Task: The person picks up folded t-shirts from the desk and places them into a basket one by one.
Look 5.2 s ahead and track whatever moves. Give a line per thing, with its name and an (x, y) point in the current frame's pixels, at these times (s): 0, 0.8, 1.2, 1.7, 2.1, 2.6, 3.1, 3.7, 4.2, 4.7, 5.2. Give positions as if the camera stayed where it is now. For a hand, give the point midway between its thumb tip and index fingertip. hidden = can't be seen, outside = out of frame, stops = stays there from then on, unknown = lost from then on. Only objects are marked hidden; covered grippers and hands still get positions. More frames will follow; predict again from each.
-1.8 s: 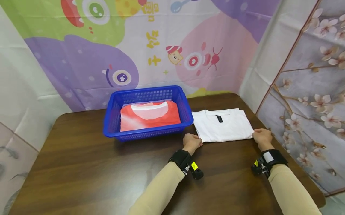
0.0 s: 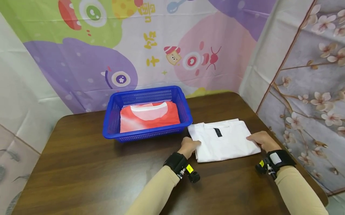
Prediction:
folded white t-shirt: (223, 141) (214, 166) (214, 166) (193, 178) (178, 183) (178, 184) (177, 183) (170, 172) (162, 158) (156, 140) (150, 121)
left hand: (194, 142) (183, 163) (179, 153) (160, 163) (145, 169) (146, 168) (145, 168) (136, 161) (127, 150) (119, 132) (113, 113)
right hand: (245, 138) (236, 157) (228, 148) (211, 156) (197, 161) (196, 154) (197, 155) (196, 148) (191, 135) (188, 119) (182, 101)

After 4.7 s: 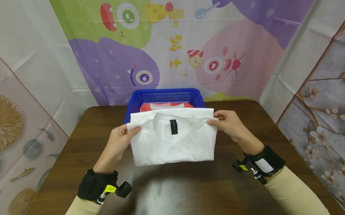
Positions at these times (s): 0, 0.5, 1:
folded white t-shirt: (174, 137) (169, 118) (167, 102)
left hand: (140, 126) (137, 107) (136, 93)
right hand: (206, 121) (202, 103) (198, 90)

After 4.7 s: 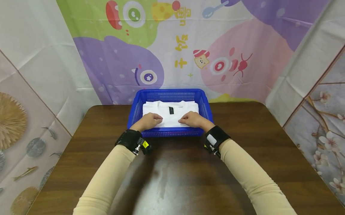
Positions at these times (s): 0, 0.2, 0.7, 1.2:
right hand: (177, 121) (175, 125) (177, 124) (186, 123)

